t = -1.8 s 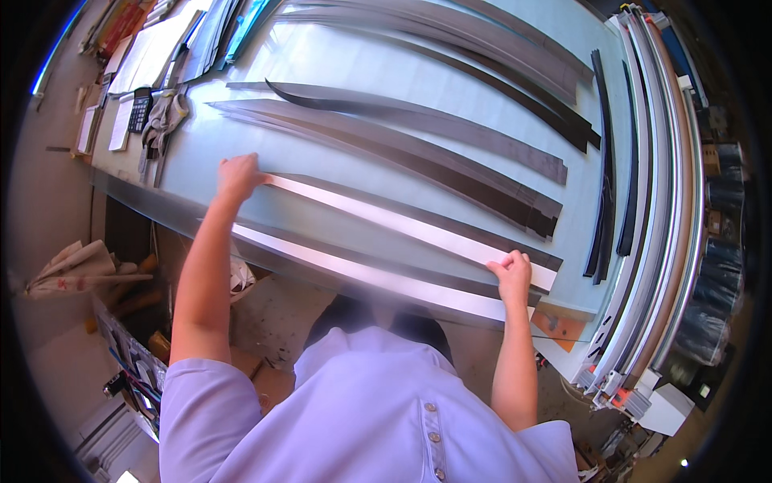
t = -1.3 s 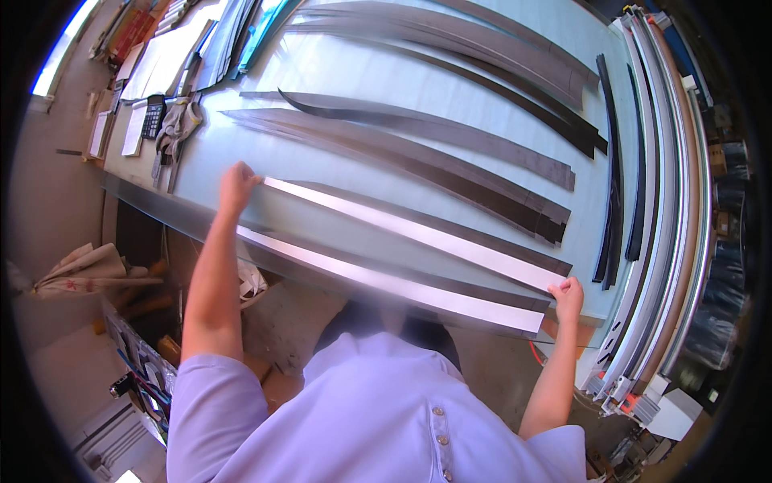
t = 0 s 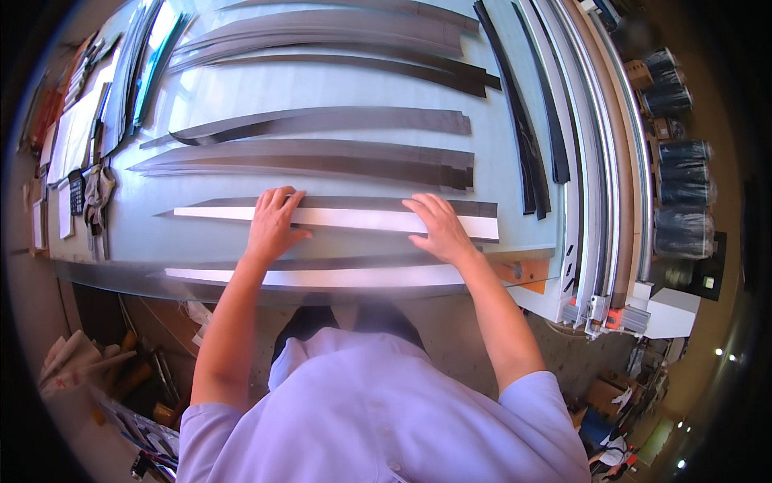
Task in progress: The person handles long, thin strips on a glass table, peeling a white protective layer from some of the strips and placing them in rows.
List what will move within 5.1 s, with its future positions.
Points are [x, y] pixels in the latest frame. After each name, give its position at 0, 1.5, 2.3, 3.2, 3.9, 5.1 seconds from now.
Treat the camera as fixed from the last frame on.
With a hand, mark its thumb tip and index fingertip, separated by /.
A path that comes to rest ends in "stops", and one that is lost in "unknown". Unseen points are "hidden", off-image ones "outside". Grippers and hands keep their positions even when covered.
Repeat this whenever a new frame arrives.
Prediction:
white-backed narrow strip: [344, 219] [329, 283] stops
dark pointed wide strip: [344, 205] [342, 263] stops
white-backed narrow strip: [326, 118] [326, 118] [326, 118] [334, 131] [299, 244] [307, 228]
dark pointed wide strip: hidden [342, 160] [332, 214] [333, 206] stops
left hand: [304, 234]/[300, 192] [306, 206]/[303, 168] [299, 233]/[310, 213] [301, 145]/[291, 121] [362, 250]/[364, 222] [404, 225]/[393, 219]
right hand: [414, 238]/[408, 204] [427, 192]/[432, 183] [444, 232]/[445, 226] [469, 119]/[466, 114] [419, 246]/[421, 248] [441, 229]/[441, 209]

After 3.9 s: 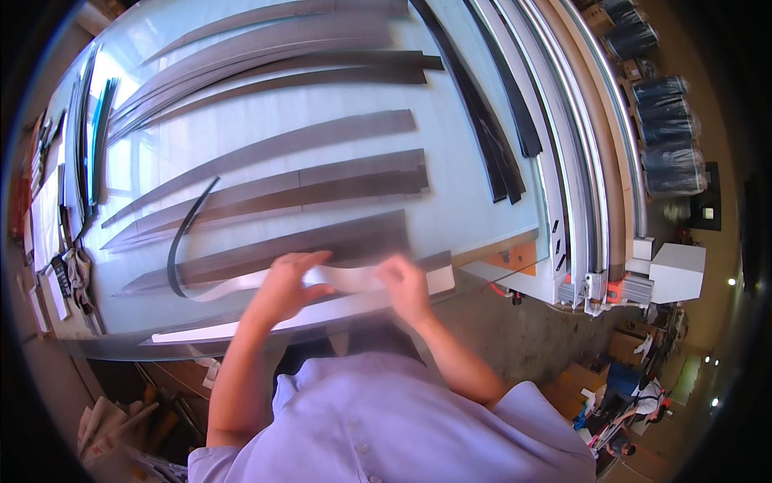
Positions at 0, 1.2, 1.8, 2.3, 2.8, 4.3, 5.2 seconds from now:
white-backed narrow strip: [271, 279] [285, 259] [296, 255] [281, 256] [280, 257] [295, 258] [266, 263]
left hand: [319, 286]/[316, 257] [364, 244]/[352, 240] [288, 260]/[274, 256] [247, 257]/[235, 260] [247, 258]/[236, 261] [287, 257]/[276, 257] [177, 284]/[169, 286]
right hand: [378, 269]/[382, 270] [404, 241]/[399, 220] [405, 240]/[399, 219] [410, 241]/[404, 218] [411, 240]/[404, 218] [358, 256]/[368, 253] [356, 255]/[374, 251]

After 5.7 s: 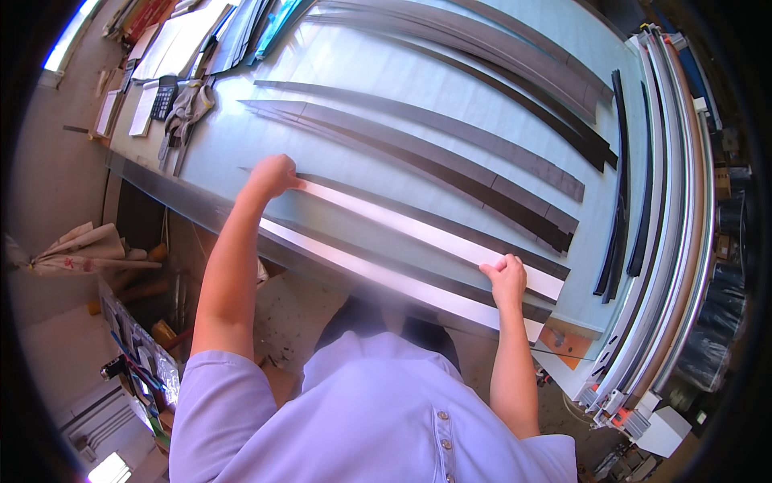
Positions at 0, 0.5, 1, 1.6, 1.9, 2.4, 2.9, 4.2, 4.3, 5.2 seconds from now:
white-backed narrow strip: [404, 225] [405, 224] [404, 224] [425, 231] [436, 234] [415, 271] [408, 287] [400, 289] stops
dark pointed wide strip: [408, 213] [408, 213] [408, 213] [422, 215] [433, 216] [411, 254] [408, 271] stops
dark pointed wide strip: hidden hidden hidden hidden hidden hidden [455, 168] [451, 172] [453, 172] [443, 233]
left hand: [299, 185]/[285, 179] [267, 173]/[254, 170] [309, 201]/[287, 179] [337, 209]/[327, 171] [392, 237]/[408, 194] [371, 268]/[398, 227] [358, 288]/[385, 249] unknown
right hand: [482, 268]/[501, 274] [542, 291]/[552, 296] [516, 292]/[532, 275] [508, 282]/[525, 253] [501, 277]/[506, 245] [481, 318]/[489, 291] [469, 324]/[477, 296] [547, 241]/[548, 237] [552, 237]/[554, 237] [544, 293]/[548, 291]

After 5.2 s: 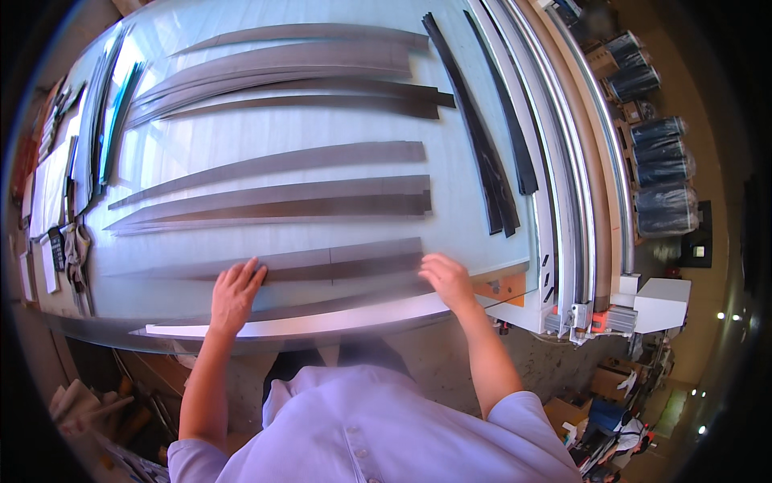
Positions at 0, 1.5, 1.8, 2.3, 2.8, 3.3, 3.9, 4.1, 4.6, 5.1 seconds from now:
white-backed narrow strip: [271, 163] [280, 162] [288, 160] [278, 161] [277, 161] [273, 265] [293, 274] [296, 272] [291, 274] [282, 274]
left hand: [249, 285]/[260, 265] [257, 197]/[249, 170] [289, 178]/[277, 143] [335, 172]/[304, 136] [295, 172]/[282, 147] [297, 277]/[293, 242] [378, 252]/[367, 253] [383, 252]/[372, 252] [381, 251]/[369, 252] [355, 261]/[334, 258]
right hand: [425, 265]/[428, 262] [425, 122]/[421, 117] [415, 132]/[412, 129] [381, 149]/[374, 142] [370, 158]/[360, 153] [380, 274]/[380, 279] [423, 240]/[417, 226] [418, 247]/[414, 227] stops

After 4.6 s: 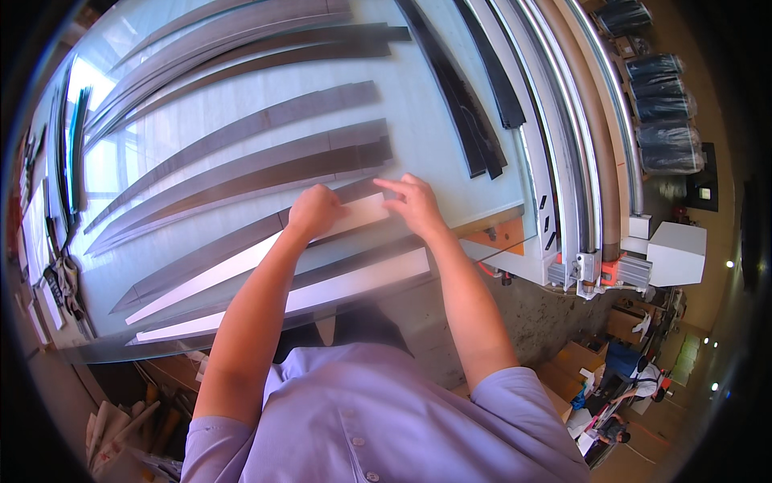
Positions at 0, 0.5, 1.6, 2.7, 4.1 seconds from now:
white-backed narrow strip: [259, 252] [249, 255] [247, 252] [279, 246] [236, 256]
left hand: [346, 213]/[334, 216] [317, 229]/[295, 229] [221, 257]/[213, 266] [278, 242]/[266, 246] [151, 279]/[141, 280]
right hand: [385, 208]/[377, 181] [385, 206]/[376, 181] [394, 205]/[385, 179] [340, 238]/[351, 235] [341, 241]/[355, 236]

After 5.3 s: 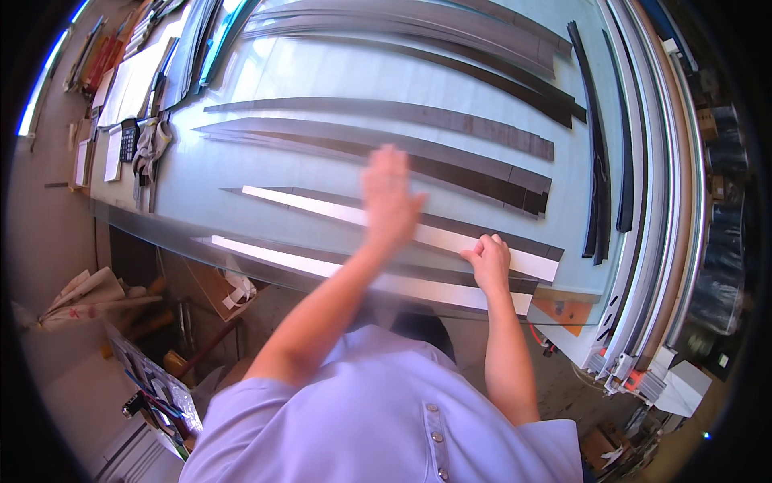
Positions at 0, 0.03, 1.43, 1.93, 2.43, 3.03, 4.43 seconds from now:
white-backed narrow strip: [404, 229] [404, 229] [383, 222] [388, 223] [388, 222] [393, 226] [392, 228]
left hand: [419, 195]/[400, 152] [432, 197]/[415, 153] [257, 183]/[249, 187] [299, 215]/[293, 191] [259, 203]/[249, 177] [276, 213]/[272, 194] [334, 217]/[319, 218]
right hand: [463, 254]/[479, 256] [463, 254]/[479, 256] [467, 254]/[482, 256] [465, 254]/[480, 255] [464, 254]/[479, 255] [463, 253]/[479, 255] [491, 256]/[506, 260]

